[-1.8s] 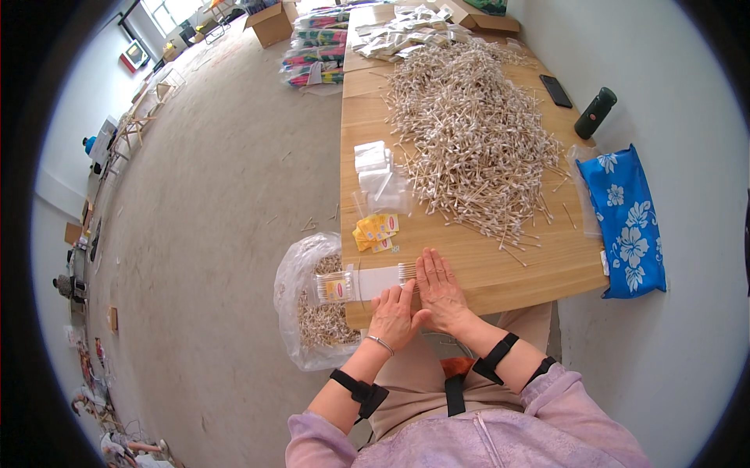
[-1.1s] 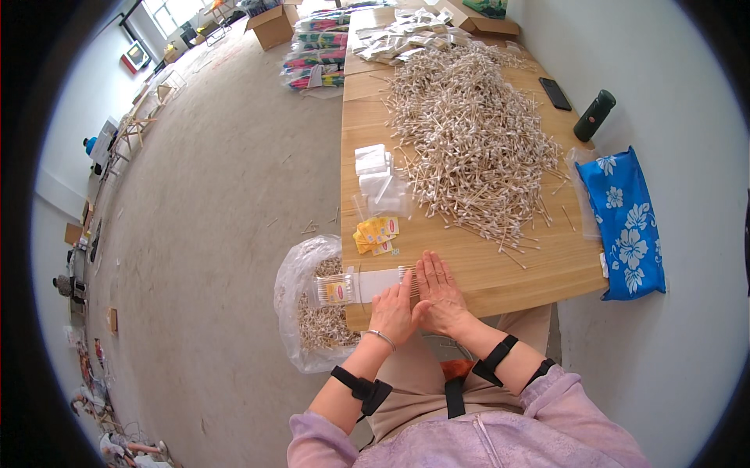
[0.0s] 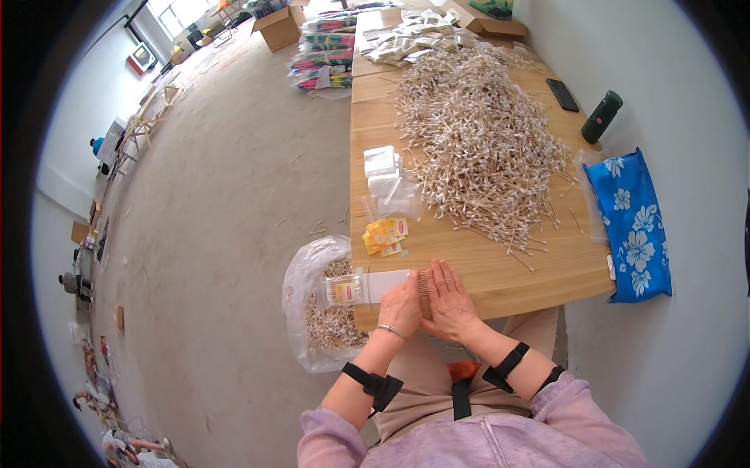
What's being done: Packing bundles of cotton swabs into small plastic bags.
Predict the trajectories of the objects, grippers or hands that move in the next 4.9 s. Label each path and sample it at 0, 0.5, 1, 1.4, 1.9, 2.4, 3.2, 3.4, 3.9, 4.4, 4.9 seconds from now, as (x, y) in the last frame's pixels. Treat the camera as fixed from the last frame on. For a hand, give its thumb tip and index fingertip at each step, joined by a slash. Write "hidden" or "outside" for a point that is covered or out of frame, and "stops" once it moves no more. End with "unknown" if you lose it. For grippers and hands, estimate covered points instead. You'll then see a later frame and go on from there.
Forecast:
bundle of cotton swabs: (423, 284) (412, 285) (403, 286) (396, 287) (385, 289) (381, 288) (375, 287) (372, 288) (364, 288) (353, 288) hidden
left hand: (418, 297)/(414, 269) (385, 278)/(382, 260) (371, 274)/(368, 256) (366, 279)/(356, 260) (334, 279)/(337, 270) (335, 279)/(344, 272) (336, 277)/(348, 272) (336, 278)/(348, 272) (321, 277)/(338, 268) (329, 277)/(346, 270) (342, 292)/(345, 291)

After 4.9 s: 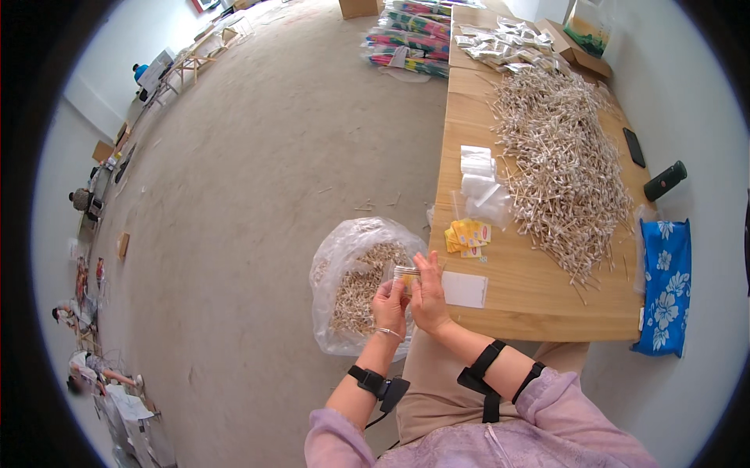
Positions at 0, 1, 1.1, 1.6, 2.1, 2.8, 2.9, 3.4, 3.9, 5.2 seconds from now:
left hand: (399, 281)/(401, 280) (402, 277)/(397, 272) (384, 277)/(372, 272) (485, 301)/(497, 287) (482, 290)/(488, 270) (495, 295)/(498, 285) (493, 298)/(497, 289) (494, 293)/(497, 274) (496, 290)/(499, 276) (496, 294)/(498, 287)
right hand: (416, 283)/(418, 257) (410, 281)/(411, 258) (410, 285)/(410, 261) (560, 286)/(573, 275) (506, 287)/(503, 275) (533, 266)/(528, 256) (521, 268)/(516, 262) (542, 303)/(544, 291) (516, 279)/(513, 275) (532, 274)/(533, 271)

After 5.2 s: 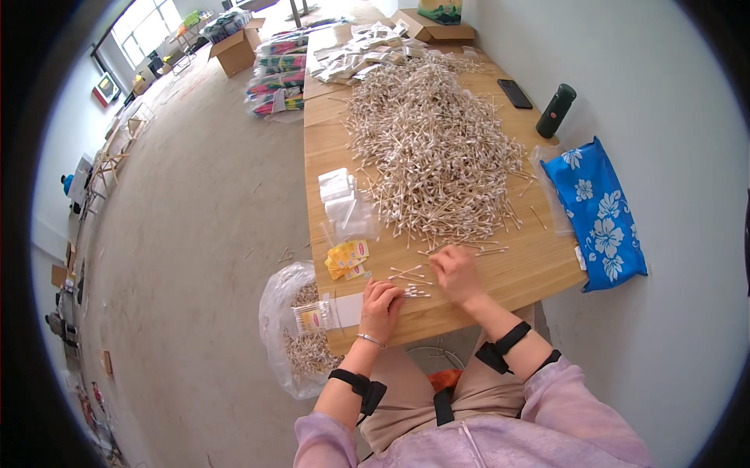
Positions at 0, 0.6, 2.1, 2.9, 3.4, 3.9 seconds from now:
left hand: (402, 299)/(400, 292) (407, 302)/(399, 275) (404, 300)/(396, 279) (413, 297)/(401, 272) (408, 300)/(388, 268) (404, 302)/(384, 267)
right hand: (433, 266)/(432, 263) (447, 266)/(445, 259) (424, 284)/(424, 281) (414, 279)/(411, 274) (381, 266)/(375, 262) (430, 275)/(423, 266)

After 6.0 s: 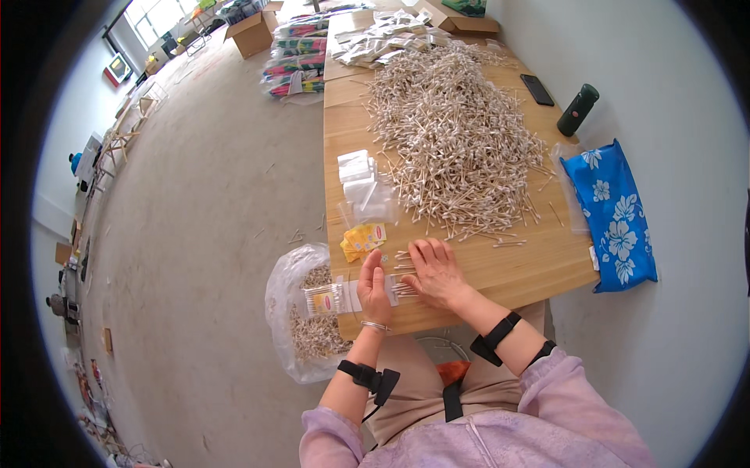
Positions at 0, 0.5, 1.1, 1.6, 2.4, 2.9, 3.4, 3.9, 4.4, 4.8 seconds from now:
right hand: (403, 281)/(412, 243) (415, 272)/(410, 250) (416, 256)/(415, 254) (430, 262)/(426, 247) (418, 283)/(420, 249) (412, 279)/(417, 246) (405, 293)/(410, 259) (412, 277)/(416, 249) (397, 313)/(412, 265) (400, 314)/(412, 263)

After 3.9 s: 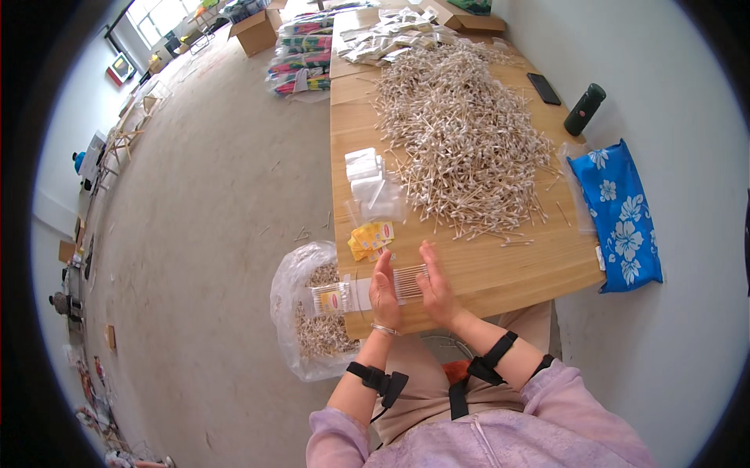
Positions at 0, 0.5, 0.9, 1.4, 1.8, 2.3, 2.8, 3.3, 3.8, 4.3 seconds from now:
right hand: (419, 277)/(423, 249) (404, 312)/(419, 265) (407, 314)/(419, 263) unknown

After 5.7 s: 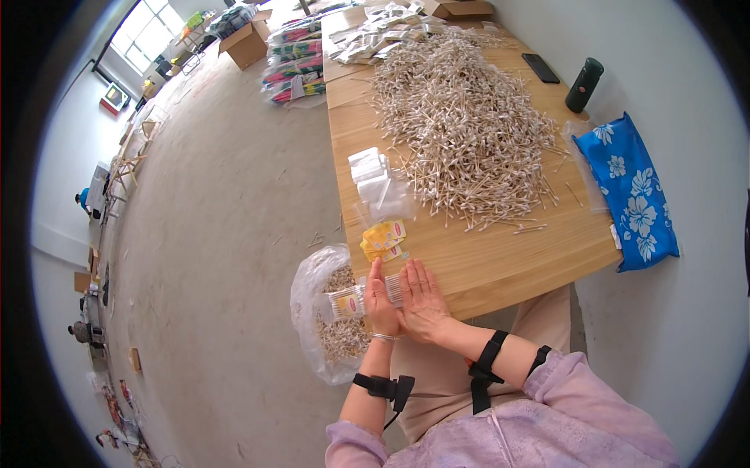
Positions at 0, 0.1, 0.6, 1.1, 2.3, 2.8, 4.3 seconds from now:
bundle of cotton swabs: (401, 289) (400, 290) (400, 290) (395, 292) (381, 296) (379, 295) (368, 299)
left hand: (373, 282)/(374, 264) (376, 282)/(376, 265) (383, 280)/(380, 263) (381, 284)/(377, 266) (338, 292)/(343, 280) stops
right hand: (395, 308)/(406, 269) (396, 309)/(406, 270) (397, 310)/(405, 271) (392, 312)/(400, 274) (384, 324)/(391, 279) (378, 323)/(385, 278) (370, 295)/(376, 260)

